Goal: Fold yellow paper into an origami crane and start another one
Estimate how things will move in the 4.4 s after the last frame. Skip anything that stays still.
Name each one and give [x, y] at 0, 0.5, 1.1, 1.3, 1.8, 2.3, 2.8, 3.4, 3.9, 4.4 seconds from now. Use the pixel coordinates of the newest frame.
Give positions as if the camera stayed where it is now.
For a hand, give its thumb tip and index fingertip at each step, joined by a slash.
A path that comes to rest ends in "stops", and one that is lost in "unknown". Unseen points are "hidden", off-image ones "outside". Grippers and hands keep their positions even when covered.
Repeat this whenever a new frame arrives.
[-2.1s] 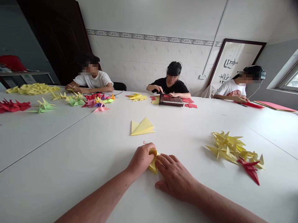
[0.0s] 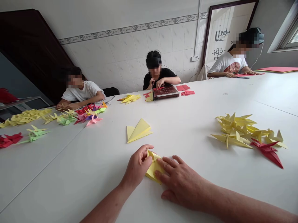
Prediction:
partly folded yellow origami paper: [154, 168] [154, 166] [152, 168] [153, 169] [151, 169] [143, 173] [142, 170] [140, 171] stops
left hand: [151, 158]/[154, 148] [156, 154]/[152, 143] [151, 150]/[148, 139] [151, 150]/[148, 140] [147, 164]/[147, 147] [135, 174]/[138, 153] [132, 169]/[132, 150] [128, 182]/[137, 170] [132, 191]/[141, 168] [137, 207]/[142, 172]
right hand: [161, 197]/[156, 177] [161, 197]/[156, 176] [162, 197]/[158, 180] [162, 198]/[157, 181] [162, 196]/[155, 181] [149, 212]/[143, 189] [145, 211]/[138, 184] [146, 203]/[138, 182] [148, 196]/[138, 181] [152, 189]/[141, 176]

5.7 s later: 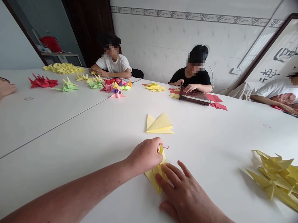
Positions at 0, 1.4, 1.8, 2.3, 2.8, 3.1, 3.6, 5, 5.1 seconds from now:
left hand: [155, 156]/[161, 151] [159, 148]/[162, 148] [163, 145]/[162, 145] [163, 144]/[161, 143] [163, 151]/[163, 142] [162, 148]/[163, 141] [165, 149]/[164, 141] [162, 145]/[162, 141] [162, 143]/[162, 141]
right hand: [160, 205]/[155, 178] [158, 200]/[159, 175] [159, 198]/[158, 174] [160, 194]/[157, 175] [159, 197]/[156, 174] [159, 194]/[156, 175] [159, 196]/[156, 175] [160, 193]/[156, 178] [159, 193]/[156, 178]

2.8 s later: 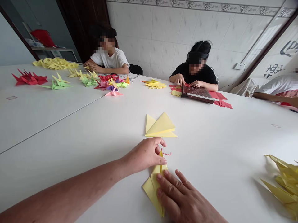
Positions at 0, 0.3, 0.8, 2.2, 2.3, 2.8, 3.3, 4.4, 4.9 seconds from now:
partly folded yellow origami paper: [158, 185] [158, 184] [158, 185] [156, 190] [156, 191] [156, 190] [156, 191] [159, 189] [159, 193]
left hand: [166, 162]/[166, 148] [164, 158]/[165, 148] [168, 159]/[167, 148] [165, 153]/[164, 148] [165, 152]/[164, 148] [161, 154]/[164, 149] [163, 161]/[165, 145] [154, 192]/[164, 163] [152, 176]/[164, 162]
right hand: outside/[158, 191] [162, 220]/[158, 191] [163, 222]/[157, 192] [163, 218]/[157, 196] [162, 218]/[157, 196] outside/[157, 197] outside/[156, 197] outside/[157, 204] outside

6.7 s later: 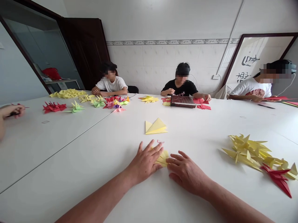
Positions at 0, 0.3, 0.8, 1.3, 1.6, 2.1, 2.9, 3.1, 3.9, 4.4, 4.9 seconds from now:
partly folded yellow origami paper: [162, 158] [161, 159] [158, 157] [162, 161] [169, 149] [170, 152] stops
left hand: [162, 165]/[164, 150] [157, 156]/[162, 147] [154, 156]/[156, 151] [158, 162]/[156, 156] [164, 149]/[161, 148] [163, 153]/[164, 158] [165, 153]/[163, 157] [165, 151]/[165, 157] [165, 151]/[163, 155] [165, 152]/[164, 155] [164, 152]/[168, 149]
right hand: [172, 173]/[171, 175] [174, 169]/[173, 172] [172, 164]/[171, 157] [169, 165]/[168, 153] [174, 152]/[171, 148] [177, 157]/[177, 164] [180, 173]/[178, 174] [183, 173]/[177, 172] [183, 174]/[178, 173] [176, 181]/[169, 165] [178, 182]/[170, 169]

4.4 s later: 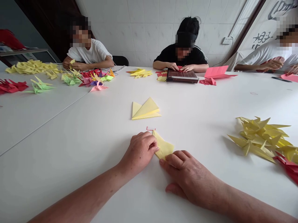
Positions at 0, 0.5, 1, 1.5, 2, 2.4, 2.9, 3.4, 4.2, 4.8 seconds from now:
partly folded yellow origami paper: [163, 147] [162, 147] [161, 152] [160, 156] [160, 160] [157, 165] [158, 163] [161, 167] [159, 160] [159, 159]
left hand: [155, 146]/[153, 150] [153, 145]/[159, 141] [152, 145]/[159, 141] [153, 151]/[166, 142] [155, 163]/[156, 157] [150, 157]/[151, 160] [147, 174]/[153, 179] [150, 175]/[158, 178] [149, 170]/[157, 166] [151, 174]/[157, 165]
right hand: [167, 188]/[159, 165] [169, 190]/[160, 171] [171, 198]/[157, 180] [171, 197]/[158, 187] [171, 165]/[168, 151] [169, 168]/[165, 165] [173, 168]/[166, 153] [174, 168]/[164, 159] [166, 164]/[163, 169] [167, 158]/[168, 163]

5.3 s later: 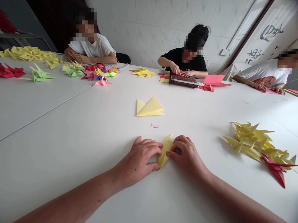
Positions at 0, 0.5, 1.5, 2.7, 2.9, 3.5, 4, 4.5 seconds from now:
left hand: [156, 164]/[160, 159] [158, 162]/[159, 166] [161, 189]/[168, 163] [162, 192]/[166, 166] [162, 193]/[168, 164] [163, 194]/[166, 167] [156, 195]/[167, 168] [154, 195]/[166, 170]
right hand: [170, 152]/[172, 155] [169, 150]/[174, 156] [171, 150]/[175, 156] [171, 150]/[174, 155] [172, 150]/[174, 155] [171, 150]/[174, 155] [172, 150]/[174, 153] [168, 176]/[163, 163]

